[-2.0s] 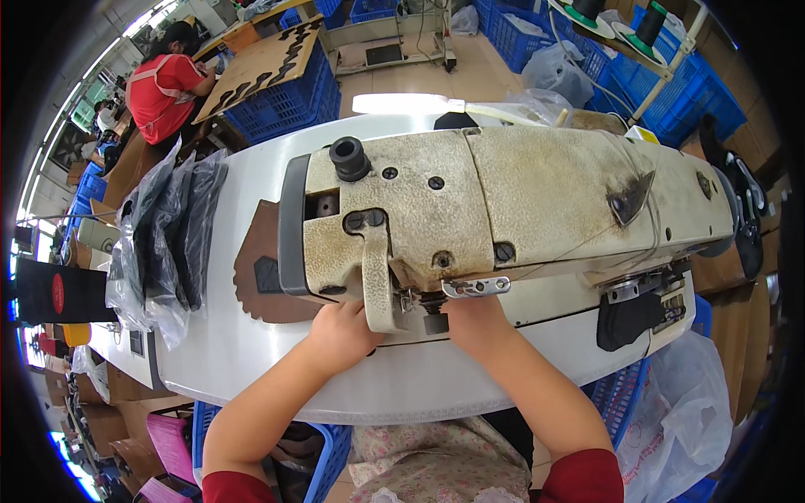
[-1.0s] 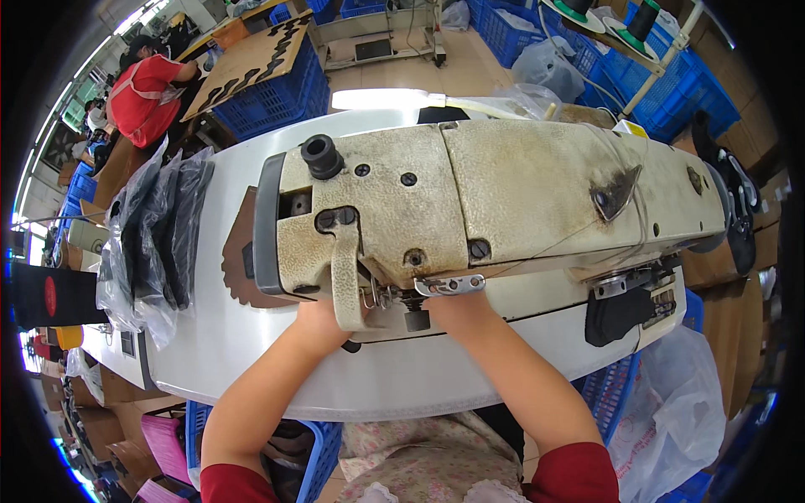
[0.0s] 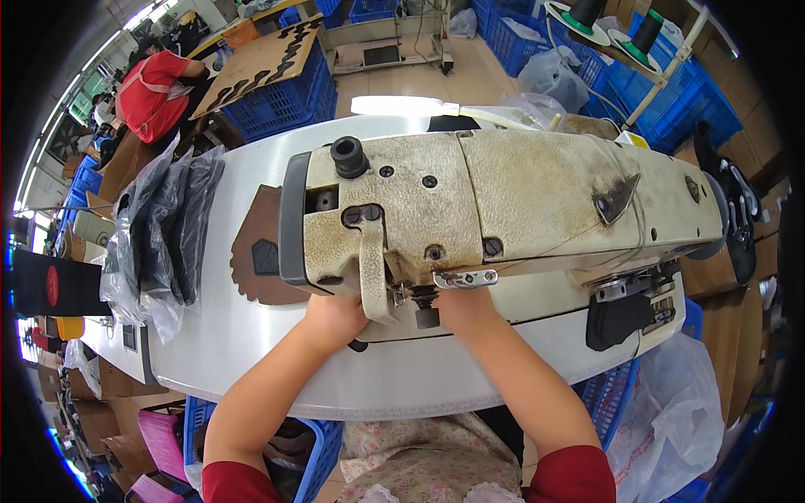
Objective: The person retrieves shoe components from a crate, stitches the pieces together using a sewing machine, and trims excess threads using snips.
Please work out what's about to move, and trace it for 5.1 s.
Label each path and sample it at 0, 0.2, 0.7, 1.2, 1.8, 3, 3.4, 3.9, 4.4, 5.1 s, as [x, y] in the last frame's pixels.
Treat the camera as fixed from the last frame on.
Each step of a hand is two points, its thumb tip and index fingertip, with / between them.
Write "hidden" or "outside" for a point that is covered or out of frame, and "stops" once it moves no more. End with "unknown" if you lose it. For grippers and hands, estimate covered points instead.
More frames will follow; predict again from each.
brown shoe upper with black patches: [267, 248] [266, 248] [264, 243] [264, 280] [263, 260] [283, 192] [291, 205] [292, 207] [293, 205] [288, 210]
thread snips: hidden hidden hidden hidden hidden hidden [369, 332] [355, 281] [355, 275] [365, 343]
left hand: [371, 302]/[381, 275] [374, 301]/[380, 276] [364, 293]/[368, 282] [346, 294]/[350, 282] [365, 288]/[369, 271] [332, 232]/[329, 207] [324, 248]/[330, 217] [325, 251]/[330, 217] [324, 253]/[332, 217] [277, 276]/[270, 256]
right hand: [425, 283]/[420, 272] [422, 285]/[417, 273] [420, 285]/[415, 269] [679, 334]/[676, 330] [713, 196]/[712, 183] [670, 332]/[669, 321] [368, 312]/[348, 324] [359, 261]/[340, 271] [360, 257]/[338, 267] [360, 323]/[345, 331]

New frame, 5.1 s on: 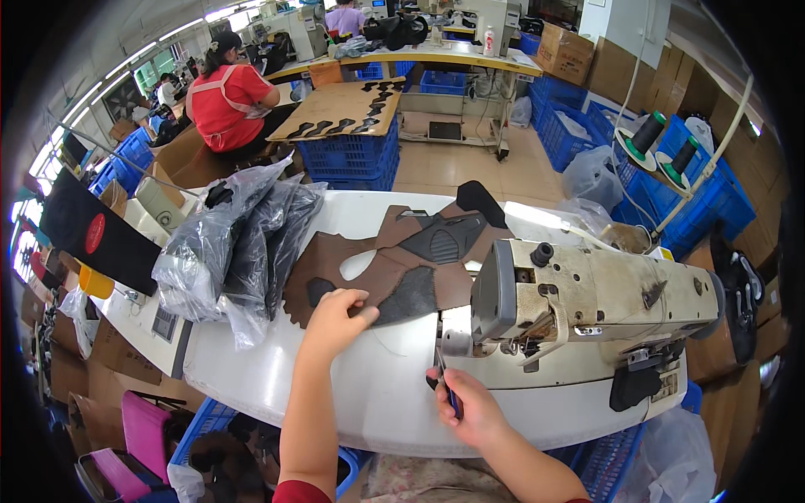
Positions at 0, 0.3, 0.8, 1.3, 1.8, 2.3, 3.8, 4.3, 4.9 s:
thread snips: [448, 387] [436, 346] [436, 336] [409, 299] [400, 297] [415, 332] [381, 326] [375, 327] [474, 412]
left hand: [373, 318]/[365, 299] [398, 324]/[389, 306] [400, 311]/[393, 312] [385, 282]/[382, 286] [388, 284]/[386, 288] [362, 328]/[370, 315] [357, 322]/[356, 319] [361, 325]/[359, 323] [350, 498]/[358, 488]
right hand: [449, 370]/[430, 377] [426, 353]/[431, 341] [430, 345]/[428, 343] [412, 312]/[415, 296] [408, 305]/[407, 296] [421, 344]/[424, 324] [395, 338]/[391, 322] [383, 337]/[382, 322] [470, 423]/[474, 404]

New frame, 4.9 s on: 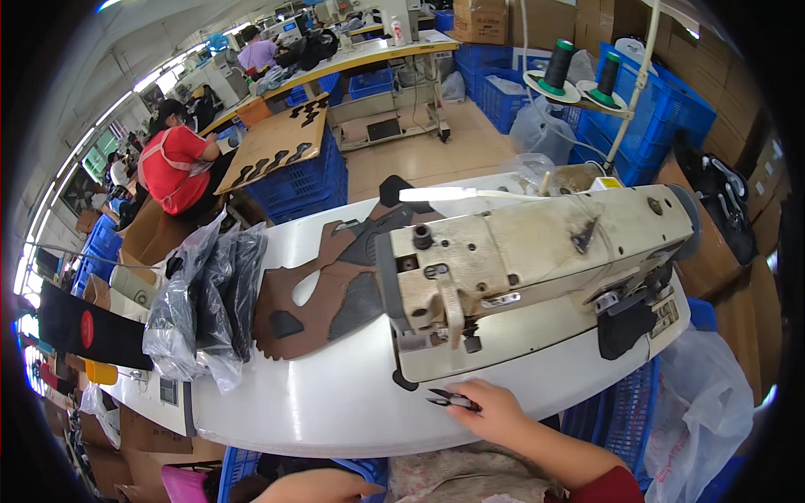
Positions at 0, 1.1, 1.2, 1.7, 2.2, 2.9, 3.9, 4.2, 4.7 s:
brown shoe upper with black patches: [337, 277] [340, 225] [330, 220] [280, 227] [258, 288] outside [451, 475] [474, 456] [493, 437]
small black fabric patch: hidden hidden hidden hidden [677, 248] [382, 468] [477, 418] [509, 424] [524, 414]
left hand: outside/[370, 495] [288, 255]/[290, 232] [262, 253]/[269, 227] [233, 260]/[238, 231] [215, 292]/[217, 262] outside/[250, 471] [352, 396]/[335, 368] [404, 398]/[389, 363] [443, 389]/[431, 354]
right hand: [452, 412]/[451, 392] [647, 255]/[653, 251] [643, 256]/[648, 252] [642, 256]/[650, 251] [675, 244]/[687, 244] [404, 498]/[391, 466] [478, 421]/[498, 402] [518, 425]/[534, 407] [528, 418]/[549, 403]

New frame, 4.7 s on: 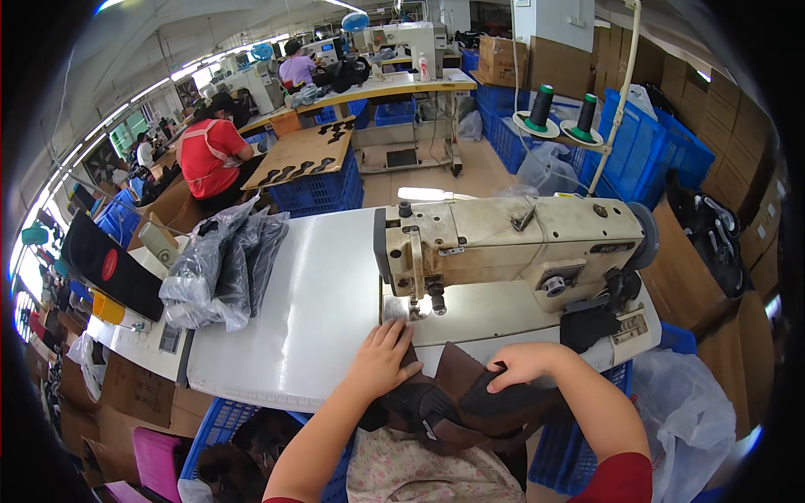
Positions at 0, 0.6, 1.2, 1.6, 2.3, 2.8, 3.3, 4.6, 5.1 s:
brown shoe upper with black patches: [453, 400] [447, 390] [429, 391] stops
small black fabric patch: [484, 387] [501, 326] [432, 334] [430, 338] stops
left hand: [416, 360]/[410, 327] [405, 345]/[399, 328] [406, 355]/[406, 329] [407, 358]/[410, 330] unknown
right hand: [487, 391]/[508, 381] [510, 360]/[511, 354] [434, 358]/[436, 334] [433, 363]/[435, 337] [436, 363]/[431, 338] [436, 368]/[430, 343] [439, 360]/[431, 335] [438, 359]/[429, 334] [440, 365]/[431, 344]

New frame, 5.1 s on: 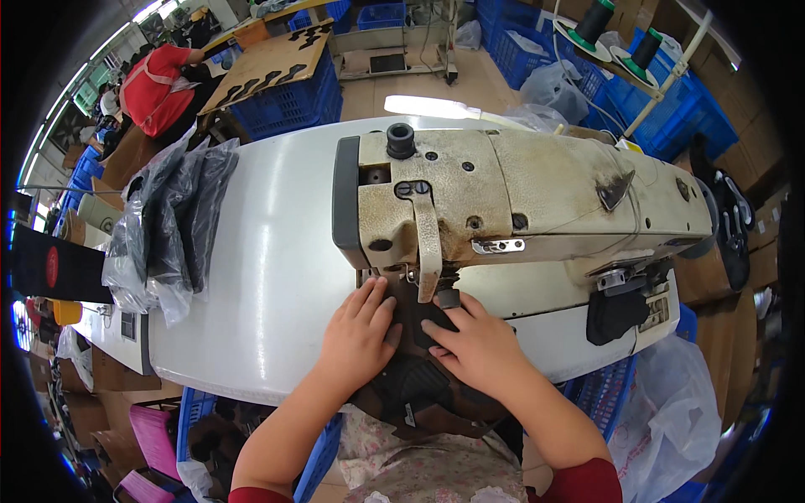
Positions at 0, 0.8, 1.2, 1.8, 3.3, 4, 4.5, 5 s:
brown shoe upper with black patches: [421, 380] [424, 372] [427, 362] [436, 346] [439, 331] [387, 338] [397, 347] [418, 347]
small black fabric patch: [431, 317] [424, 306] [431, 296] hidden hidden hidden hidden hidden
left hand: [396, 329]/[395, 296] [387, 303]/[383, 279] [386, 279]/[382, 265] [371, 264]/[379, 244] [387, 241]/[382, 232] [361, 290]/[368, 253] [399, 320]/[379, 290] [411, 356]/[383, 305]
right hand: [438, 351]/[427, 324] [440, 335]/[433, 311] [458, 317]/[437, 294] [453, 289]/[449, 280] [474, 278]/[444, 257] [448, 322]/[427, 295] [440, 325]/[428, 298] [442, 311]/[440, 297]

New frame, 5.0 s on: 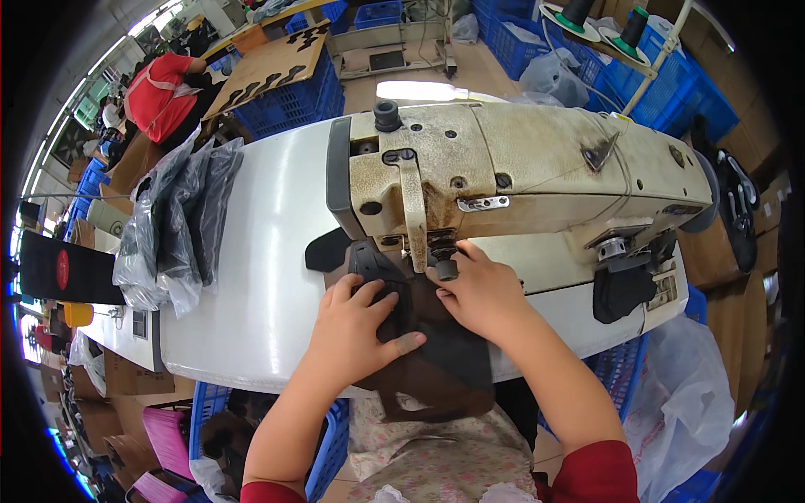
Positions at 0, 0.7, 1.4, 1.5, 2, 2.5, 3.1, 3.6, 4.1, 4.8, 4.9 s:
brown shoe upper with black patches: [421, 329] [442, 343] [447, 337] [448, 337] [449, 336] [446, 335] [446, 330] [446, 332] [397, 328] [375, 313] [370, 314]
left hand: [414, 338]/[386, 289] [444, 356]/[415, 302] [445, 348]/[416, 297] unknown
right hand: [444, 293]/[442, 280] [442, 285]/[450, 262] [446, 280]/[449, 264] [445, 280]/[450, 265] [441, 287]/[436, 268] [439, 281]/[437, 261] [434, 278]/[453, 265] [435, 281]/[454, 269] [441, 292]/[447, 275] [449, 286]/[441, 273] [446, 286]/[437, 271]

